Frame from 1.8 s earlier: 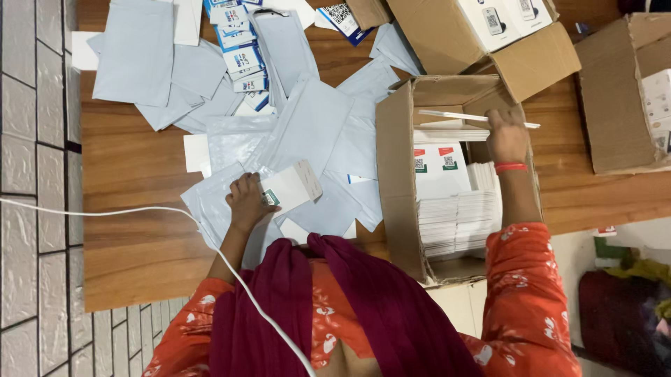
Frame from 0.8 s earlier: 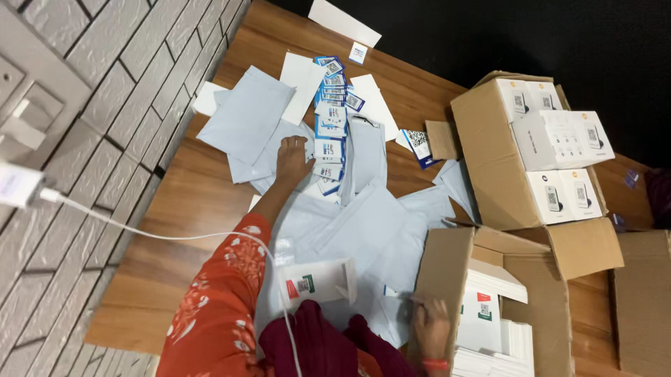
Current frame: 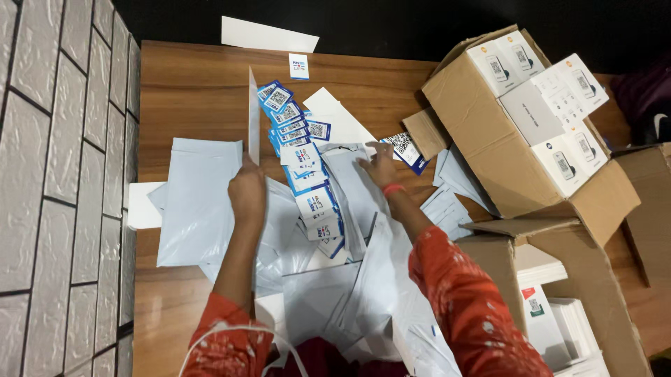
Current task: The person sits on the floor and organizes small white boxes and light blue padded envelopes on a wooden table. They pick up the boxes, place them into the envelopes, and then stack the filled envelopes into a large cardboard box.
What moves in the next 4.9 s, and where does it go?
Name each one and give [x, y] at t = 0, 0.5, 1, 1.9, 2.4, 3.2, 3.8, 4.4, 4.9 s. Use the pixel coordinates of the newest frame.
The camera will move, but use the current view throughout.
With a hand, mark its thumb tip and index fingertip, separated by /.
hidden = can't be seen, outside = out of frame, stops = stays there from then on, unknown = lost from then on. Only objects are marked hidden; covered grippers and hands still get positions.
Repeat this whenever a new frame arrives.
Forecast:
bunch of long white cards: [254, 117] [258, 166] [255, 179] [421, 301] [467, 341] [469, 311] [439, 306] [567, 265] [529, 266]
few long white cards: [340, 120] [325, 109] [336, 108] [410, 256] [446, 295] [450, 290] [428, 295] [571, 268] [533, 268]
left hand: [253, 171]/[245, 160] [266, 216]/[252, 204] [263, 220]/[253, 212] [368, 315]/[361, 290] [416, 331]/[403, 306] [435, 319]/[423, 300] [429, 310]/[415, 298] [405, 327]/[403, 314] [399, 255]/[400, 248]
right hand: [358, 161]/[366, 146] [328, 135]/[341, 134] [347, 133]/[352, 127] [415, 279]/[414, 264] [450, 333]/[455, 308] [440, 313]/[442, 294] [417, 300]/[418, 289] [608, 283]/[604, 273] [515, 264]/[520, 260]

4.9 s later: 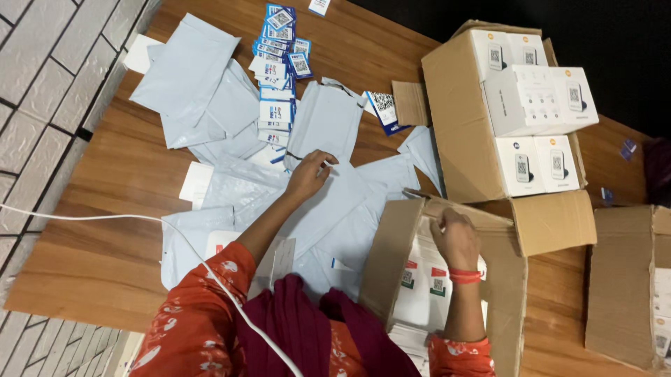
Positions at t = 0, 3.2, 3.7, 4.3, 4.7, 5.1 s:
bunch of long white cards: [446, 232] [452, 249] stops
long white card: hidden [394, 17] [307, 134] [97, 212] [126, 257] [137, 256]
small stack of white cards: [196, 183] [196, 183] [196, 183] [196, 183] [196, 183] [186, 193]
left hand: [330, 171]/[334, 164] [382, 1]/[390, 10] [299, 125]/[298, 123] [94, 198]/[94, 198] [133, 253]/[122, 250] [152, 259]/[135, 254]
right hand: [431, 222]/[438, 223] [322, 177]/[336, 159] [316, 185]/[326, 166] [308, 175]/[322, 164] [188, 224]/[197, 177] [198, 208]/[195, 168]

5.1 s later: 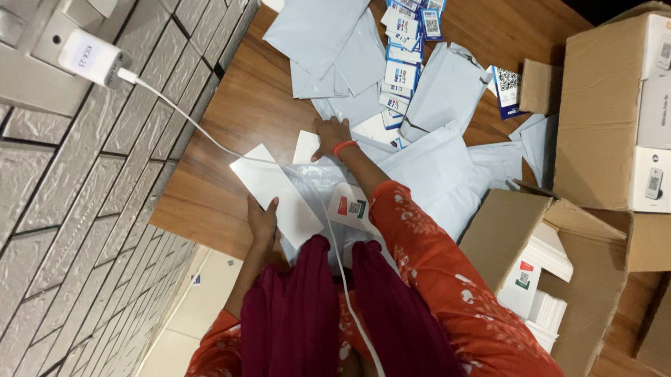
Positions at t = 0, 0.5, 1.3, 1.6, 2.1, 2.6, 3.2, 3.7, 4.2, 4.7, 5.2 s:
long white card: [277, 196] [275, 193] [350, 119] [371, 160] [369, 144] [360, 146] [570, 257] hidden hidden hidden hidden
small stack of white cards: [307, 148] [320, 137] [420, 148] [373, 158] [372, 144] [366, 145] [574, 257] [533, 232] [535, 256] stops
pile of light blue envelopes: [404, 188] [404, 188] [404, 188] [404, 188] [404, 188] [404, 188] [404, 188] [404, 188] [404, 188] [404, 188] [362, 201]
left hand: [277, 199]/[262, 192] [267, 191]/[259, 183] [342, 124]/[341, 115] [359, 164]/[356, 149] [359, 155]/[351, 133] [357, 166]/[346, 138] [284, 224]/[283, 214] [299, 240]/[300, 232] [326, 296]/[331, 276] [295, 261]/[294, 256] [291, 232]/[266, 218]
right hand: [316, 163]/[318, 126] [328, 141]/[338, 131] [441, 148]/[455, 134] [360, 173]/[397, 165] [354, 161]/[380, 147] [380, 165]/[383, 159] [575, 280]/[579, 271] [528, 198]/[544, 209] [390, 162]/[392, 157] [328, 186]/[328, 155] [383, 270]/[405, 269]

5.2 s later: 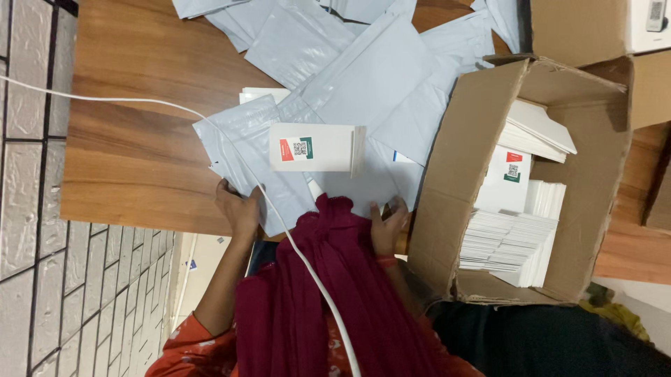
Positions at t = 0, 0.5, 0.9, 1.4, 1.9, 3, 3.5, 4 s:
white QR code stand: [316, 148] [317, 123] hidden hidden hidden outside stops
thick stack of white cards: [262, 95] [262, 95] [262, 95] [288, 161] [302, 165] [295, 172] [287, 191] [297, 179]
pile of light blue envelopes: [325, 126] [326, 105] [331, 72] [344, 95] [351, 96] [325, 72] stops
left hand: [258, 187]/[224, 179] [277, 168]/[243, 154] [270, 90]/[224, 44] [289, 190]/[271, 145] [297, 179]/[275, 123] [279, 180]/[262, 132] [228, 237]/[184, 244] [259, 239]/[230, 224]
right hand: [373, 201]/[397, 193] [347, 174]/[369, 164] [327, 104]/[348, 75] [339, 188]/[342, 171] [370, 151]/[380, 132] [325, 209]/[345, 204] [311, 216]/[335, 203] [313, 215]/[330, 203]

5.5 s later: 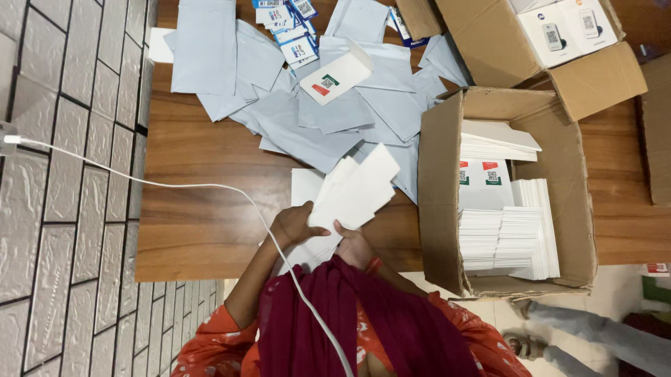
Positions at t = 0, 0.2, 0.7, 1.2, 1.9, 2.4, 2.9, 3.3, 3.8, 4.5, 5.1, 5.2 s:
thick stack of white cards: [351, 194] [381, 184] [387, 184] [386, 186] [386, 193] [385, 192] [380, 193] [379, 201] [379, 200] [378, 181] [568, 124] [555, 121]
single white card: [304, 188] [304, 188] [304, 188] [304, 188] [304, 188] [304, 188] [332, 212] [293, 191] [412, 184] [420, 169] hidden hidden
left hand: [330, 235]/[310, 213] [350, 217]/[337, 187] [376, 196]/[362, 172] [379, 194]/[364, 169] [374, 201]/[367, 185] [373, 198]/[367, 182] [332, 211]/[291, 194] [278, 187]/[266, 184] [350, 183]/[357, 173] [386, 196]/[379, 182] [453, 188]/[441, 155] [472, 182]/[462, 152]
right hand: [337, 223]/[335, 209] [360, 210]/[372, 188] [379, 194]/[401, 174] [379, 195]/[391, 179] [375, 206]/[388, 190] [381, 201]/[381, 194] [382, 203]/[379, 199] [393, 226]/[393, 217] [387, 232]/[394, 216] [379, 199]/[379, 189] [574, 136]/[570, 118] [563, 132]/[556, 115]

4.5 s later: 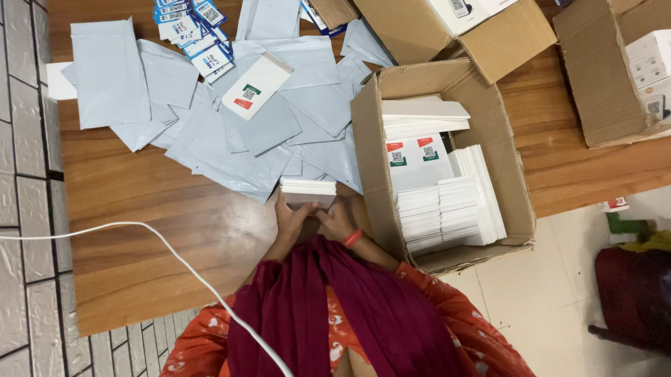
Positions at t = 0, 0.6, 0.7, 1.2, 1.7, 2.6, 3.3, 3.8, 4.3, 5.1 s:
thick stack of white cards: [308, 191] [464, 101] [458, 99] [429, 107] [423, 109] [417, 111] [427, 107] [422, 103] [430, 100] [424, 112]
left hand: [317, 205]/[307, 192] [367, 188]/[351, 157] [385, 178]/[373, 149] [384, 100]/[381, 113] [386, 100]/[374, 105] [386, 97]/[376, 101] [416, 127]/[395, 95] [393, 117]/[396, 92] [401, 124]/[399, 86] [405, 137]/[405, 104]
right hand: [315, 208]/[314, 197] [473, 111]/[463, 96] [469, 107]/[457, 92] [434, 121]/[439, 98] [439, 125]/[449, 86] [444, 110]/[430, 96] [449, 124]/[435, 89] [443, 106]/[438, 82] [454, 113]/[445, 73] [440, 123]/[441, 96]

